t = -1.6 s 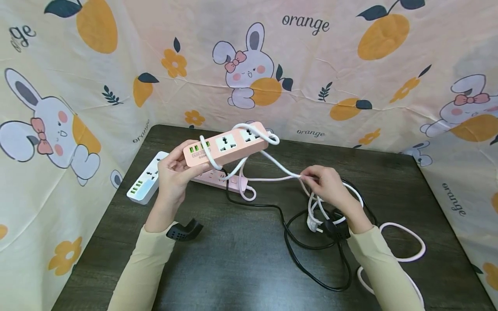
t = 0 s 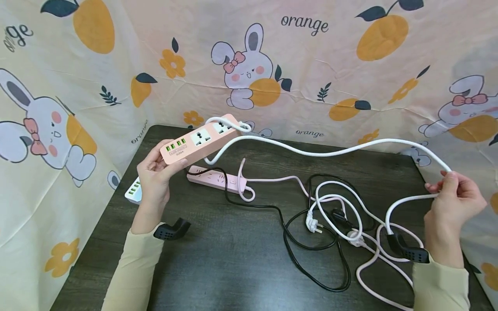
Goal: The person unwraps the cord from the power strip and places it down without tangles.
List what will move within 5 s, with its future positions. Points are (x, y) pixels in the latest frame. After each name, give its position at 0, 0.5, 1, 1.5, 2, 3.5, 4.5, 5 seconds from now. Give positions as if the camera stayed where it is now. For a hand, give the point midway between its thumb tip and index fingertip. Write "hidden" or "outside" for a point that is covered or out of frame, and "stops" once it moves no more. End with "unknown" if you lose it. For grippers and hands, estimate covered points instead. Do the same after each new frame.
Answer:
peach power strip with white cord: (201, 142) (199, 139) (203, 140) (207, 142) (209, 142) (219, 152) (219, 163) (202, 159)
left hand: (181, 150) (177, 148) (181, 149) (185, 151) (188, 151) (193, 160) (193, 167) (178, 165)
right hand: (445, 171) (384, 192) (360, 199) (337, 201) (317, 201) (328, 142) (449, 138) (474, 160)

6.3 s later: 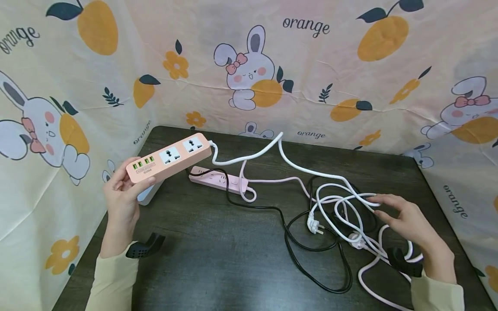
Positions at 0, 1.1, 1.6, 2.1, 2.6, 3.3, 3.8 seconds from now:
peach power strip with white cord: (170, 159) (166, 181) (163, 192) (160, 202) (159, 210) (157, 222) (155, 224)
left hand: (147, 167) (144, 190) (140, 201) (138, 209) (137, 217) (136, 229) (133, 232)
right hand: (373, 207) (322, 185) (307, 189) (302, 191) (298, 194) (294, 197) (290, 198)

